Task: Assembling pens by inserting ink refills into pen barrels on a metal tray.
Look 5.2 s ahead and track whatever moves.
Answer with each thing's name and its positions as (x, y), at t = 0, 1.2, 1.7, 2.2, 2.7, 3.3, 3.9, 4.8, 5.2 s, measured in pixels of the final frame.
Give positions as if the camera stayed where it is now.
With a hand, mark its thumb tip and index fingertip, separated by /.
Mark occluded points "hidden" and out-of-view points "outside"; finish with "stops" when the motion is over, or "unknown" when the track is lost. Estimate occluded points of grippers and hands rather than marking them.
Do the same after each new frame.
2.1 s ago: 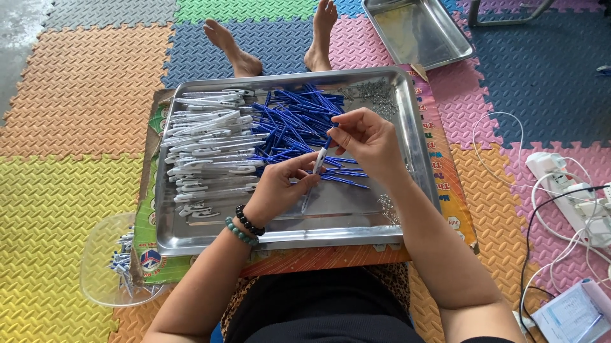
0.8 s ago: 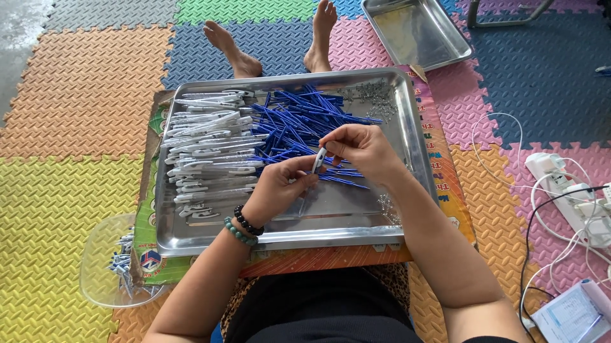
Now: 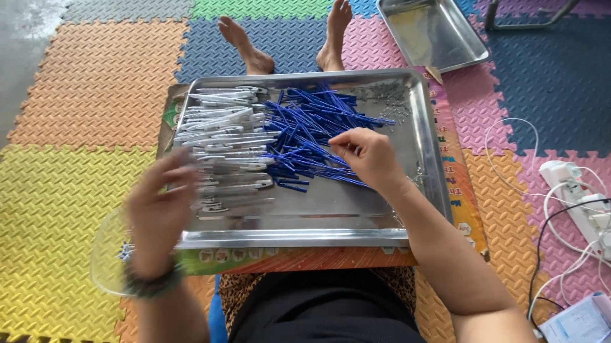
white and clear pen barrel: hidden hidden hidden hidden (251, 189) (309, 193) (308, 202) (292, 191) (287, 191)
left hand: (194, 178)/(185, 149) (235, 208)/(234, 195) (204, 213)/(204, 197) (194, 215)/(195, 204) (252, 177)/(242, 156) (311, 182)/(313, 161) (311, 192)/(315, 173) (289, 197)/(295, 176) (289, 197)/(290, 174)
right hand: (330, 148)/(330, 142) (397, 129)/(401, 131) (407, 232)/(402, 227) (386, 137)/(381, 134) (368, 146)/(367, 141) (318, 154)/(314, 156) (315, 167)/(308, 173) (312, 167)/(304, 160) (315, 174)/(319, 171)

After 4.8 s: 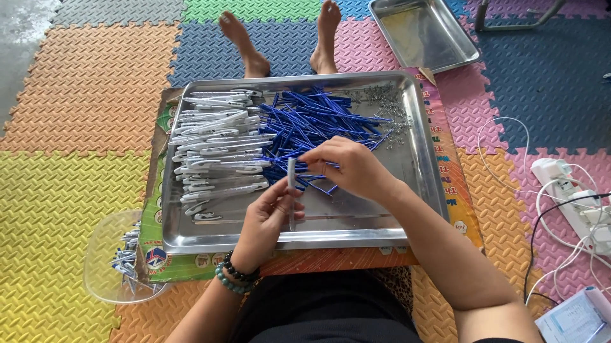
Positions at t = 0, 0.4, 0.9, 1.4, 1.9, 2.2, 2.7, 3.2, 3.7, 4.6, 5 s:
white and clear pen barrel: (291, 191) (286, 190) (297, 194) (295, 193) (276, 186) (280, 186) (291, 189) (298, 193) stops
thin blue ink refill: hidden (322, 187) (314, 125) hidden hidden hidden hidden hidden hidden hidden hidden
left hand: (288, 196)/(293, 176) (288, 197)/(289, 173) (298, 206)/(299, 183) (299, 204)/(299, 180) (276, 191)/(276, 171) (281, 193)/(281, 170) (291, 200)/(293, 176) (296, 204)/(299, 180) stops
right hand: (311, 167)/(303, 160) (314, 173)/(318, 171) (313, 139)/(328, 89) (304, 160)/(298, 156) (295, 179)/(297, 177) (297, 185)/(303, 180) (313, 160)/(307, 153) (321, 152)/(311, 152) (321, 151)/(320, 140) (314, 161)/(309, 161) (317, 152)/(309, 150)

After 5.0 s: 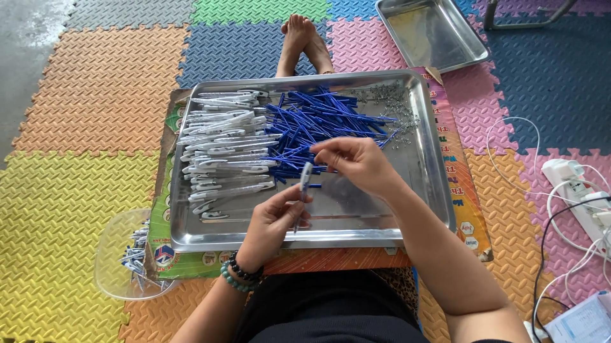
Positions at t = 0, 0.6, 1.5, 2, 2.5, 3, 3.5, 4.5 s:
white and clear pen barrel: (302, 194) (101, 240) hidden hidden hidden hidden hidden hidden
white and clear pen barrel: hidden hidden hidden (262, 197) (308, 198) (301, 194) (286, 192) (305, 201)
left hand: (300, 205)/(305, 184) (98, 257)/(97, 246) (216, 221)/(218, 210) (261, 202)/(259, 188) (315, 203)/(315, 189) (306, 200)/(306, 185) (294, 198)/(293, 178) (306, 208)/(307, 179)
right hand: (321, 152)/(313, 150) (350, 141)/(350, 141) (371, 185)/(379, 181) (337, 177)/(332, 168) (317, 195)/(312, 187) (310, 183)/(304, 184) (320, 156)/(322, 155) (311, 161)/(321, 101)

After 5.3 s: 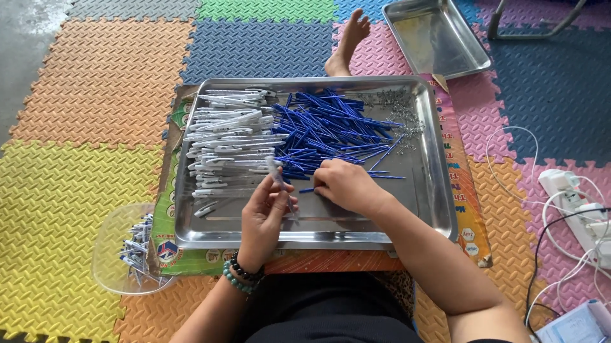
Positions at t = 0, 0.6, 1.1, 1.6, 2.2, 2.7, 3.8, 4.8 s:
white and clear pen barrel: (282, 186) (298, 191) (307, 197) (308, 194) (307, 193) (307, 193) hidden hidden
short blue pen plunger: (309, 191) (322, 158) (327, 160) (327, 161) hidden hidden hidden hidden
left hand: (283, 194)/(280, 169) (300, 200)/(301, 175) (306, 205)/(311, 182) (307, 204)/(310, 183) (305, 204)/(308, 186) (305, 204)/(309, 186) (159, 201)/(152, 191) (279, 193)/(284, 182)
right hand: (318, 189)/(317, 184) (332, 153)/(325, 151) (335, 151)/(333, 143) (334, 153)/(332, 145) (326, 164)/(322, 165) (327, 162)/(323, 162) (410, 142)/(417, 140) (388, 141)/(385, 133)

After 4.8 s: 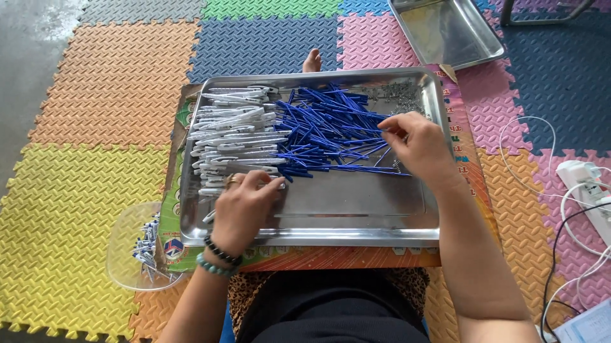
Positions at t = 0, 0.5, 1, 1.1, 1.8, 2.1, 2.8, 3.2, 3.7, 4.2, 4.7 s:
white and clear pen barrel: (274, 186) (320, 193) (323, 199) (323, 200) (316, 199) (318, 197) (324, 199) (325, 202) (319, 199) stops
thin blue ink refill: hidden hidden hidden hidden (372, 158) (351, 146) (339, 164) hidden hidden hidden hidden
left hand: (277, 192)/(281, 180) (318, 186)/(316, 165) (322, 195)/(322, 179) (322, 195)/(323, 178) (317, 202)/(315, 176) (318, 203)/(319, 176) (322, 206)/(326, 180) (322, 211)/(329, 185) (318, 206)/(321, 180) (316, 205)/(317, 178) (316, 204)/(317, 177)
right hand: (385, 136)/(380, 128) (336, 160)/(339, 148) (327, 181)/(325, 172) (325, 181)/(323, 176) (376, 148)/(381, 147) (357, 142)/(355, 140) (345, 150)/(346, 152) (350, 148)/(351, 163) (331, 118)/(329, 116) (341, 141)/(344, 133) (346, 141)/(345, 133)

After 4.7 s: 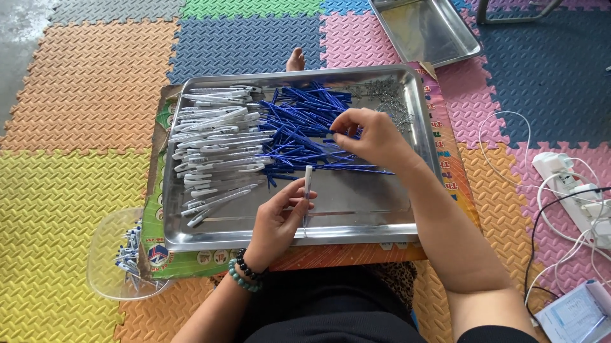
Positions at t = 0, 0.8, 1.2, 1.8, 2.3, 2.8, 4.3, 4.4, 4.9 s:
short blue pen plunger: (332, 135) (324, 161) (317, 157) (314, 159) hidden hidden hidden hidden hidden
left hand: (308, 203)/(308, 177) (309, 204)/(311, 177) (308, 204)/(312, 178) (304, 203)/(308, 179) (303, 203)/(308, 181) (302, 202)/(306, 178) (195, 212)/(198, 201) stops
right hand: (337, 140)/(335, 131) (339, 161)/(335, 151) (319, 152)/(315, 141) (317, 157)/(314, 154) (319, 160)/(316, 159) (319, 160)/(314, 156) (364, 152)/(367, 151) (364, 155)/(364, 153) (369, 154)/(371, 150)

